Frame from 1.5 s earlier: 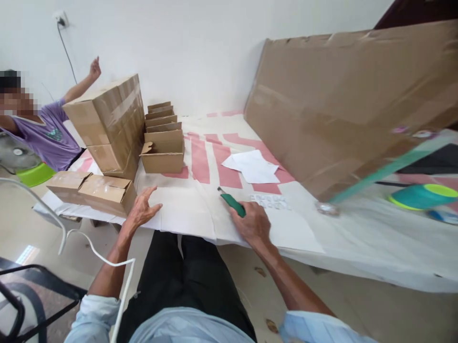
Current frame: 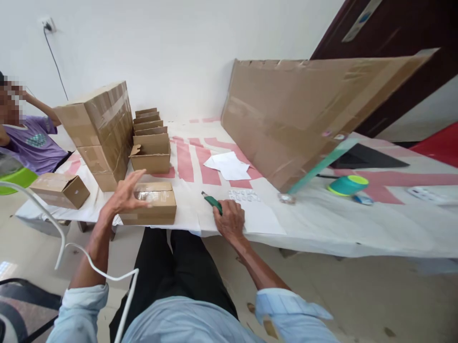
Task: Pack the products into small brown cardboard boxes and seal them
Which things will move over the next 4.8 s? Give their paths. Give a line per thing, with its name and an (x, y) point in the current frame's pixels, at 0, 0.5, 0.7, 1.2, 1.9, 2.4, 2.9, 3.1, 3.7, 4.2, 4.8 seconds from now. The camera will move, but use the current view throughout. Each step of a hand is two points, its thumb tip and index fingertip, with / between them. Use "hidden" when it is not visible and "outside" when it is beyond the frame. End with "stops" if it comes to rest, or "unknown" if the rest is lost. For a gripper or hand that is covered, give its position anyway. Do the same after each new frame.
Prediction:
small taped brown cardboard box: (149, 203) (149, 205) (157, 207) (169, 208) (167, 205) (159, 206) (162, 205) (161, 205) (164, 204) stops
green utility knife: (213, 202) (209, 210) (192, 222) (192, 222) (192, 222) hidden hidden hidden hidden hidden hidden
left hand: (150, 206)/(145, 171) (133, 215)/(121, 184) (142, 223)/(125, 190) (156, 234)/(138, 196) (159, 232)/(142, 196) (171, 227)/(151, 196) (174, 224)/(154, 196) (174, 223)/(154, 197) (176, 225)/(156, 199) stops
right hand: (216, 206)/(216, 203) (200, 207)/(199, 201) (184, 203)/(184, 194) (200, 199)/(197, 198) (202, 196)/(202, 194) (159, 201)/(158, 203) (162, 205)/(160, 207) (161, 206)/(158, 208) (162, 203)/(162, 207) stops

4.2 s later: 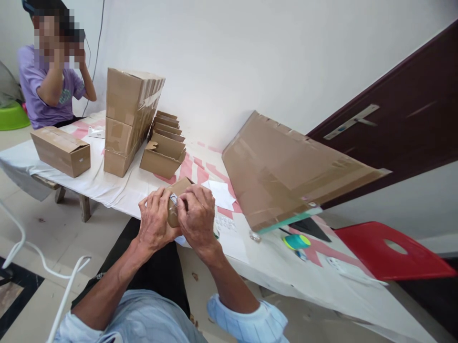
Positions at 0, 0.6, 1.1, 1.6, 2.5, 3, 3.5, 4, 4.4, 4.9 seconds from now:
left hand: (179, 223)/(172, 193) (180, 222)/(174, 193) (177, 221)/(174, 193) (180, 220)/(175, 194) (179, 220)/(175, 194) (177, 221)/(174, 193) (177, 218)/(173, 192) (185, 225)/(176, 193) (187, 230)/(180, 194) (186, 231)/(181, 194)
right hand: (180, 197)/(177, 202) (181, 200)/(178, 203) (184, 198)/(179, 203) (183, 201)/(180, 205) (184, 202)/(182, 206) (186, 201)/(182, 205) (188, 210)/(180, 208) (183, 201)/(177, 200) stops

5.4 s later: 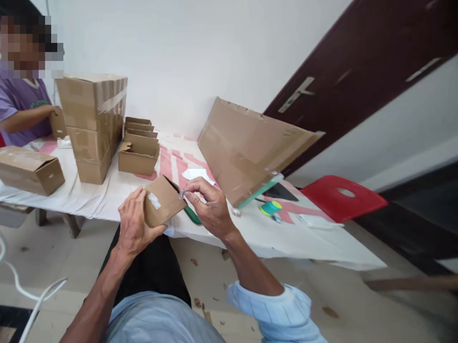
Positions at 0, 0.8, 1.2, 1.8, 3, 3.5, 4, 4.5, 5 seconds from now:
small taped brown cardboard box: (163, 201) (159, 191) (157, 190) (157, 194) (158, 201) (158, 204) (158, 209) (159, 205) (164, 202)
small white sticker label: (182, 194) (214, 205) (209, 206) hidden hidden hidden hidden hidden hidden
left hand: (160, 224)/(148, 190) (154, 205)/(140, 176) (152, 205)/(137, 176) (153, 210)/(137, 180) (159, 227)/(148, 196) (164, 228)/(151, 196) (166, 230)/(155, 195) (166, 228)/(151, 194) (152, 217)/(146, 193)
right hand: (187, 190)/(186, 196) (215, 207)/(214, 208) (211, 207)/(209, 208) (211, 209)/(207, 212) (203, 196)/(198, 196) (162, 197)/(157, 202) (159, 198)/(156, 202) (164, 197)/(160, 195) (171, 183)/(165, 175)

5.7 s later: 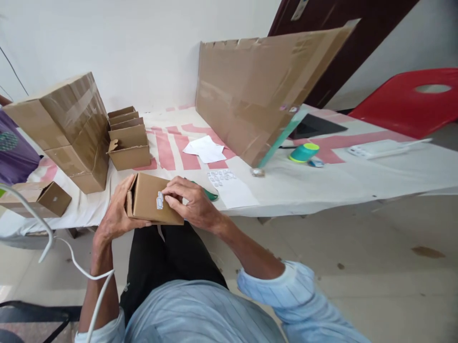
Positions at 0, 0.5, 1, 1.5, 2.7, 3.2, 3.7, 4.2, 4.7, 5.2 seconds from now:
small taped brown cardboard box: (154, 200) (153, 202) (152, 203) (151, 204) (152, 209) (151, 209) (153, 209) (157, 204) (162, 202) (163, 200)
right hand: (168, 194)/(160, 197) (162, 202)/(155, 207) (161, 204)/(158, 210) (159, 208)/(157, 215) (161, 211)/(159, 219) (162, 210)/(158, 217) (161, 208)/(161, 216) (165, 202)/(167, 208) (172, 200)/(172, 206) (172, 199)/(169, 202)

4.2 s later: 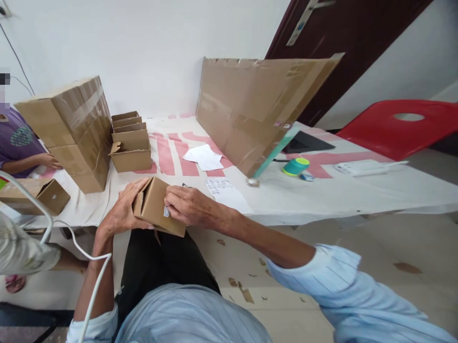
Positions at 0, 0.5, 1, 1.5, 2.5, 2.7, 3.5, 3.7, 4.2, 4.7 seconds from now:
small taped brown cardboard box: (158, 206) (164, 204) (164, 201) (164, 202) (163, 203) (162, 204) (162, 203) (161, 204) (154, 198) (156, 196)
left hand: (157, 231)/(150, 179) (161, 228)/(156, 177) (162, 224)/(157, 174) (161, 223)/(158, 174) (160, 226)/(155, 176) (160, 226)/(154, 176) (160, 227)/(155, 177) (160, 226)/(154, 177) (149, 216)/(141, 172) (150, 214)/(145, 171)
right hand: (166, 204)/(168, 210) (173, 203)/(173, 208) (174, 202)/(170, 204) (174, 201)/(173, 207) (173, 203)/(173, 210) (174, 204)/(173, 209) (175, 208)/(175, 214) (179, 211)/(178, 217) (244, 180)/(246, 185) (227, 185)/(224, 189)

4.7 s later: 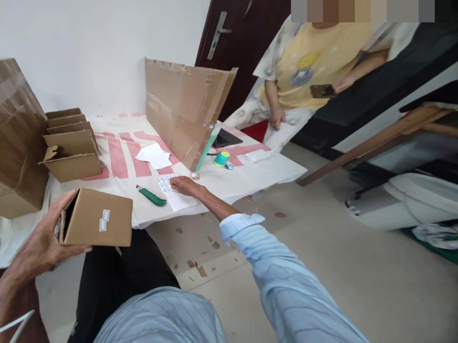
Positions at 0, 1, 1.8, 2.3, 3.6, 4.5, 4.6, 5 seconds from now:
small taped brown cardboard box: (96, 217) (99, 220) (86, 232) stops
left hand: (90, 241)/(79, 190) (95, 244)/(81, 193) (82, 264)/(67, 201) (87, 262)/(68, 202) stops
right hand: (174, 186)/(173, 190) (173, 187)/(172, 188) (169, 185)/(167, 187) (100, 220)/(91, 222) (100, 223)/(100, 227) (100, 224)/(98, 229) (99, 225)/(100, 231) (99, 221)/(99, 228)

